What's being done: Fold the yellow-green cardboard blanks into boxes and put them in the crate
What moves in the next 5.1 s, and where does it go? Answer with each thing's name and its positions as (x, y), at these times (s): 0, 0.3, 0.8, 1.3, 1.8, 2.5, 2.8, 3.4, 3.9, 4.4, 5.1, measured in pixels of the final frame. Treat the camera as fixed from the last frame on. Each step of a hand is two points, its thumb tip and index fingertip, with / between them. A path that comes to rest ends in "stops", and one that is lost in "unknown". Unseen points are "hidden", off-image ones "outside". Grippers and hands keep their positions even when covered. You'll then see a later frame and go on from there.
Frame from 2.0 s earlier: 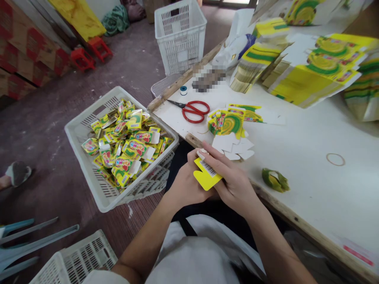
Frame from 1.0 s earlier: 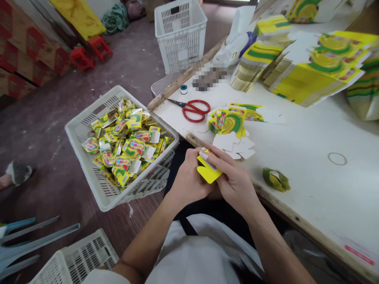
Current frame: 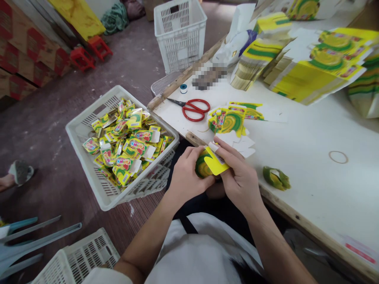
yellow-green cardboard box: hidden hidden hidden hidden hidden hidden hidden hidden (219, 130) (217, 136) (219, 137)
small stack of yellow-green cardboard blanks: (230, 129) (230, 129) (230, 129) (230, 129) (230, 129) (224, 124) (222, 122) (219, 128) (231, 125) stops
left hand: (209, 174)/(209, 154) (210, 174)/(210, 154) (211, 173)/(206, 151) (209, 181)/(203, 150) (207, 179)/(202, 150) (173, 146)/(156, 133) (195, 150)/(188, 136) (199, 152)/(196, 142) (198, 149)/(196, 141) (212, 156)/(209, 151) (209, 152)/(203, 140)
right hand: (219, 162)/(207, 146) (219, 162)/(207, 144) (219, 163)/(206, 144) (221, 174)/(204, 168) (218, 175)/(207, 166) (223, 130)/(235, 115) (220, 138)/(230, 115) (228, 145)/(221, 118) (240, 138)/(226, 126) (239, 137)/(232, 125) (239, 146)/(227, 133)

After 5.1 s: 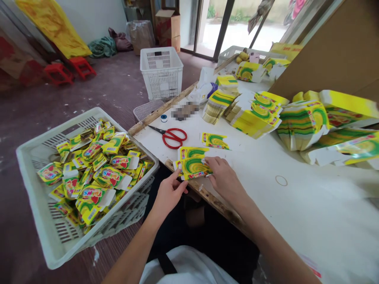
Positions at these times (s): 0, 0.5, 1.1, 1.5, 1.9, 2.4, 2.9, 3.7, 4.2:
yellow-green cardboard box: (196, 166) (196, 160) (158, 183) (178, 178) (189, 184) (184, 190) (182, 189) hidden hidden
left hand: (188, 181)/(183, 168) (189, 188)/(186, 179) (152, 182)/(163, 180) (148, 177)/(153, 171) (193, 200)/(182, 174) (188, 199)/(187, 182) (183, 200)/(177, 181) unknown
right hand: (213, 174)/(202, 162) (208, 177)/(206, 157) (170, 206)/(168, 185) (201, 183)/(186, 180) (196, 186)/(204, 159) (184, 198)/(177, 173) (195, 194)/(182, 190) (227, 144)/(224, 135) (221, 138)/(223, 137)

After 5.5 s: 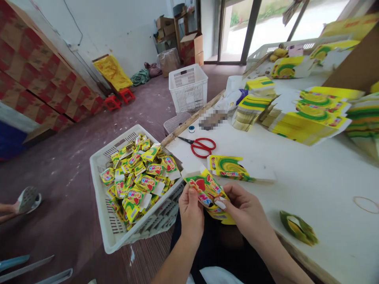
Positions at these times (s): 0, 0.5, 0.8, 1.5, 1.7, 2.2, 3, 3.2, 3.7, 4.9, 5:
yellow-green cardboard box: (207, 193) (204, 193) (203, 195) (217, 207) (214, 201) (214, 200) (153, 153) stops
yellow-green cardboard box: hidden hidden hidden hidden hidden hidden (229, 163) (222, 163) (193, 188) (223, 198) (222, 197)
left hand: (193, 185)/(201, 184) (195, 183)/(200, 188) (207, 204)/(188, 166) (220, 215)/(218, 192) (217, 209)/(209, 182) (214, 213)/(211, 191) (194, 184)/(181, 172) (205, 193)/(195, 176) (187, 185)/(193, 186) (227, 213)/(215, 191) (225, 212)/(216, 192)
right hand: (211, 199)/(216, 198) (210, 197)/(214, 199) (225, 197)/(210, 199) (215, 202)/(207, 178) (224, 204)/(205, 189) (224, 210)/(212, 203) (247, 175)/(243, 160) (240, 177)/(244, 161) (208, 206)/(204, 193) (225, 181)/(235, 169) (225, 182)/(232, 170)

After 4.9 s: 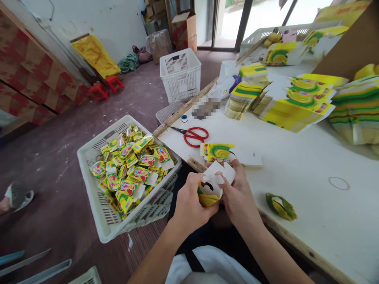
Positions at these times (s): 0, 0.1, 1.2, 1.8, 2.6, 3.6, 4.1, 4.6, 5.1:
yellow-green cardboard box: (213, 185) (212, 184) (202, 186) (202, 186) hidden hidden hidden hidden hidden
yellow-green cardboard box: hidden hidden hidden hidden (219, 152) (194, 180) (197, 174) (213, 186) (208, 192)
left hand: (216, 198)/(205, 178) (215, 197)/(207, 179) (204, 197)/(198, 177) (203, 200)/(204, 178) (184, 172)/(166, 161) (186, 174)/(187, 174) (172, 165)/(178, 164) (216, 203)/(207, 177) (217, 203)/(207, 177)
right hand: (215, 168)/(225, 156) (215, 169)/(222, 158) (214, 188)/(197, 178) (206, 198)/(190, 187) (235, 160)/(233, 148) (194, 189)/(201, 185) (204, 180)/(207, 179) (217, 177)/(231, 150) (202, 187)/(199, 167)

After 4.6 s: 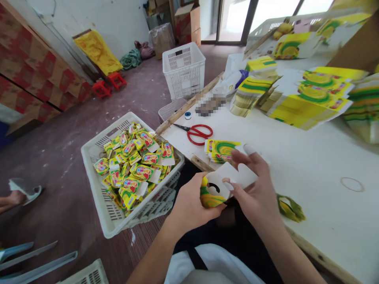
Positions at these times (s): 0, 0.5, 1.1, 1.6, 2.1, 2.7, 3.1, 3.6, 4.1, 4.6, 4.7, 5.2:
yellow-green cardboard box: (220, 185) (215, 192) (210, 185) (206, 187) hidden hidden hidden hidden hidden hidden hidden hidden
yellow-green cardboard box: hidden hidden hidden hidden (228, 151) (183, 175) (187, 178) (208, 167) (212, 170) (216, 176) (215, 176) (216, 186)
left hand: (223, 203)/(213, 177) (224, 204)/(214, 177) (212, 198)/(207, 175) (212, 204)/(208, 180) (160, 155)/(139, 151) (175, 172)/(191, 164) (157, 171)/(185, 170) (203, 185)/(177, 151) (220, 190)/(201, 161) (220, 194)/(203, 158) (219, 195)/(202, 159) (224, 202)/(212, 167)
right hand: (225, 177)/(241, 149) (209, 187)/(205, 166) (218, 190)/(203, 169) (212, 195)/(206, 182) (240, 162)/(236, 152) (200, 193)/(204, 176) (196, 196)/(196, 184) (225, 175)/(209, 175) (209, 180)/(207, 161) (218, 169)/(202, 168) (213, 171)/(200, 167) (215, 173)/(203, 163)

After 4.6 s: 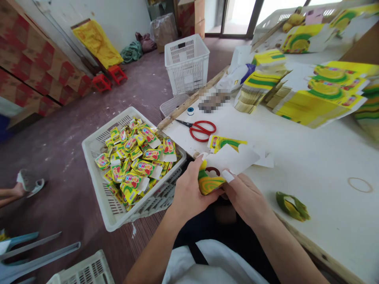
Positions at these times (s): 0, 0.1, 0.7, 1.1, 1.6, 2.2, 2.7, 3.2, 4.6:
yellow-green cardboard box: (218, 173) (217, 173) (218, 182) (219, 181) (210, 178) (207, 181) (207, 180) (205, 184) (209, 177)
left hand: (222, 191)/(205, 154) (220, 192)/(204, 156) (225, 198)/(214, 163) (225, 199)/(212, 166) (219, 194)/(209, 167) (218, 194)/(210, 174) (220, 194)/(212, 170) (218, 193)/(216, 176) (217, 190)/(209, 168)
right hand: (222, 166)/(204, 164) (216, 167)/(202, 164) (218, 170)/(205, 159) (225, 176)/(204, 162) (210, 186)/(200, 161) (211, 187)/(198, 163) (213, 188)/(200, 163) (213, 189)/(194, 170) (217, 184)/(200, 164)

